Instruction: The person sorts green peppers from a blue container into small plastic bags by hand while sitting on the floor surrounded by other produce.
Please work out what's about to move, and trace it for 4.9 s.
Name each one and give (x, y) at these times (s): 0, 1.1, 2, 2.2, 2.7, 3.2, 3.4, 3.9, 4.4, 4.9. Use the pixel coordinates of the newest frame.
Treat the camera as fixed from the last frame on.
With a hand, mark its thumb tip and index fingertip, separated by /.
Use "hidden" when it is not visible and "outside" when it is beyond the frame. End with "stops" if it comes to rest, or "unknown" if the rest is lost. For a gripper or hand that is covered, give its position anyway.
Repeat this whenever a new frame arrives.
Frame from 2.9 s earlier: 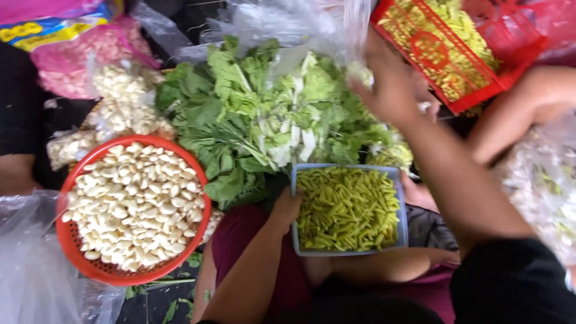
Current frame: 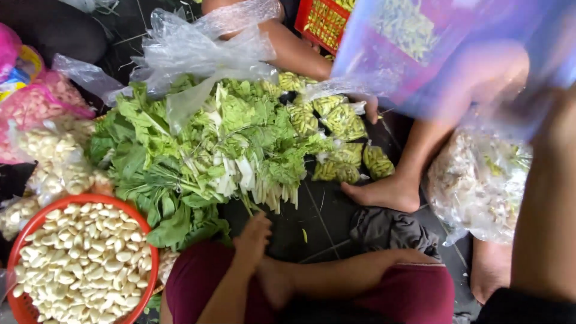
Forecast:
blue plastic container: (441, 54) (300, 227) (293, 235) stops
small clear pepper bag: (378, 162) (373, 156) (289, 253) (297, 263) (293, 281) (271, 282) (286, 261) (274, 271) (281, 268) (243, 245)
left hand: (264, 225)/(267, 217) (251, 216)/(232, 212) (301, 251)/(297, 219) (304, 270)/(303, 236) (299, 253)/(301, 252) (278, 228)/(290, 233) (262, 227)/(266, 226) (261, 232)/(263, 227) (264, 234)/(261, 222) (264, 228)/(266, 221)
right hand: outside/(540, 71) (370, 166)/(378, 151) (317, 244)/(319, 219) (318, 232)/(315, 229) (321, 207)/(333, 196) (302, 246)/(300, 254) (308, 223)/(309, 227) (308, 222)/(306, 225) (323, 219)/(323, 224) (307, 190)/(294, 173)

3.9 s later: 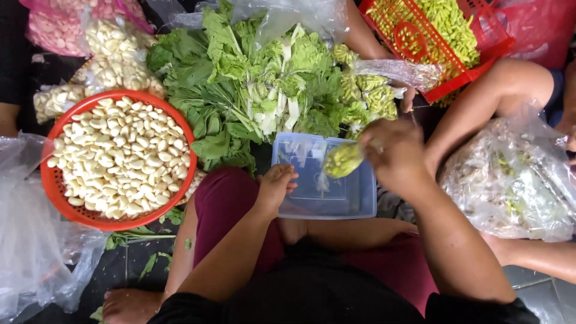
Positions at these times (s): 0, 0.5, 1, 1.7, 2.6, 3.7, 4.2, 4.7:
small clear pepper bag: (345, 158) (364, 146) (291, 159) (293, 153) (298, 169) (294, 169) (273, 159) (277, 153)
small clear pepper bag: (371, 132) (371, 132) (371, 132) (374, 123) (320, 179) (342, 163) (360, 142) (349, 146)
left hand: (292, 167)/(291, 166) (296, 167)/(293, 159) (298, 162)/(300, 157) (296, 163)/(298, 160) (304, 171)/(313, 178) (298, 163)/(302, 166) (279, 156)/(283, 155) (289, 158)/(289, 153)
right hand: (366, 140)/(366, 140) (391, 129)/(391, 132) (344, 138)/(337, 120) (385, 119)/(383, 119) (334, 191)/(337, 180) (362, 160)/(358, 160) (409, 121)/(405, 117) (398, 115)/(389, 113)

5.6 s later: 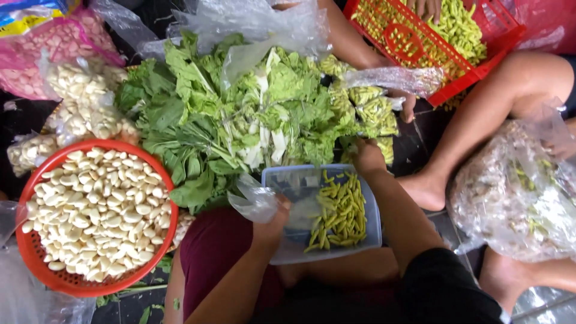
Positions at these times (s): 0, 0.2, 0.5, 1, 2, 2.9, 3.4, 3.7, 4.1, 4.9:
small clear pepper bag: (267, 205) (274, 208) (295, 224) (326, 234) (291, 236) (263, 227) (262, 214) (261, 217) (263, 217) (270, 211)
small clear pepper bag: (273, 208) (279, 211) (298, 231) (329, 236) (302, 249) (273, 239) (273, 227) (270, 229) (271, 229) (276, 216)
small clear pepper bag: (376, 148) (359, 146) (336, 173) (321, 281) (313, 239) (318, 220) (324, 215) (340, 213) (343, 221) (271, 203)
left hand: (291, 207)/(285, 206) (293, 211)/(289, 208) (316, 220)/(304, 197) (322, 250)/(319, 243) (283, 207)/(287, 213) (260, 205)/(267, 201) (263, 203)/(268, 198) (265, 203)/(271, 198) (270, 207)/(272, 201) (287, 213)/(282, 202)
right hand: (351, 153)/(354, 140) (364, 141)/(364, 141) (351, 189)/(349, 197) (385, 184)/(383, 180) (346, 221)/(341, 229) (380, 201)/(370, 195) (376, 196)/(378, 194) (392, 190)/(390, 183) (395, 187)/(397, 181) (392, 173)/(391, 168)

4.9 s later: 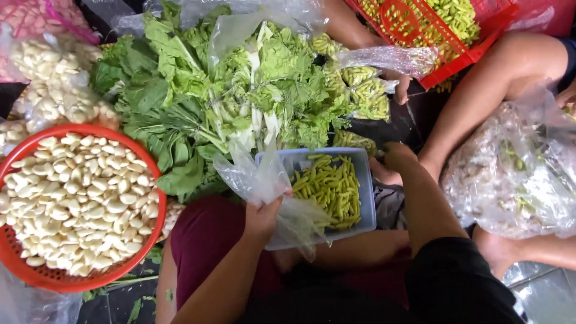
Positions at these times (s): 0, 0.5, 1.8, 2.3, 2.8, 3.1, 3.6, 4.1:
small clear pepper bag: (267, 193) (277, 194) (272, 194) (284, 198) (241, 194) (238, 194) (239, 191) (243, 189)
small clear pepper bag: (274, 199) (283, 199) (280, 203) (294, 211) (254, 203) stops
small clear pepper bag: (270, 184) (277, 184) (273, 189) (281, 183) (237, 179) (233, 178) (234, 173) (240, 169)
small clear pepper bag: (355, 141) (379, 136) (322, 197) (326, 206) (346, 206) (337, 188) (327, 185) (324, 193)
left hand: (285, 196)/(279, 185) (295, 201)/(287, 186) (285, 200)/(299, 195) (293, 200)/(295, 196) (247, 182)/(251, 184) (245, 180)/(247, 181) (250, 179)/(249, 179) (256, 189)/(253, 178)
right hand: (387, 155)/(386, 151) (380, 148)/(382, 144) (339, 233)/(344, 220) (352, 209)/(353, 213) (367, 187)/(365, 194) (375, 177)/(370, 179) (357, 163)/(351, 168) (380, 156)/(373, 151)

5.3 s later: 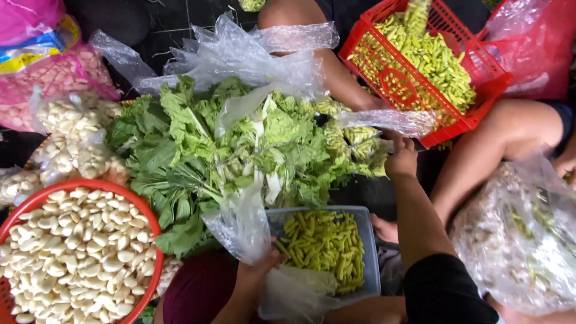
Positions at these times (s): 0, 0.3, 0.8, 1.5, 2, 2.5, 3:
small clear pepper bag: (256, 245) (256, 240) (306, 297) (287, 272) (280, 269) (255, 250) (240, 245)
small clear pepper bag: (264, 255) (264, 250) (309, 300) (293, 285) (290, 285) (267, 263) (251, 256)
small clear pepper bag: (250, 231) (250, 227) (304, 289) (282, 259) (274, 251) (249, 233) (234, 227)
small clear pepper bag: (284, 277) (285, 277) (313, 303) (305, 317) (308, 318) (280, 282) (265, 276)
small clear pepper bag: (373, 158) (370, 162) (319, 314) outside outside outside outside
left hand: (275, 258)/(272, 243) (279, 257)/(277, 242) (311, 284)/(313, 264) (298, 281)/(304, 268) (302, 267)/(299, 260) (266, 248)/(269, 248) (253, 246)/(256, 237)
right hand: (391, 158)/(386, 134) (376, 165)/(382, 163) (336, 300)/(319, 277) (377, 247)/(380, 224) (341, 271)/(341, 277) (389, 262)/(375, 254) (410, 239)/(393, 226)

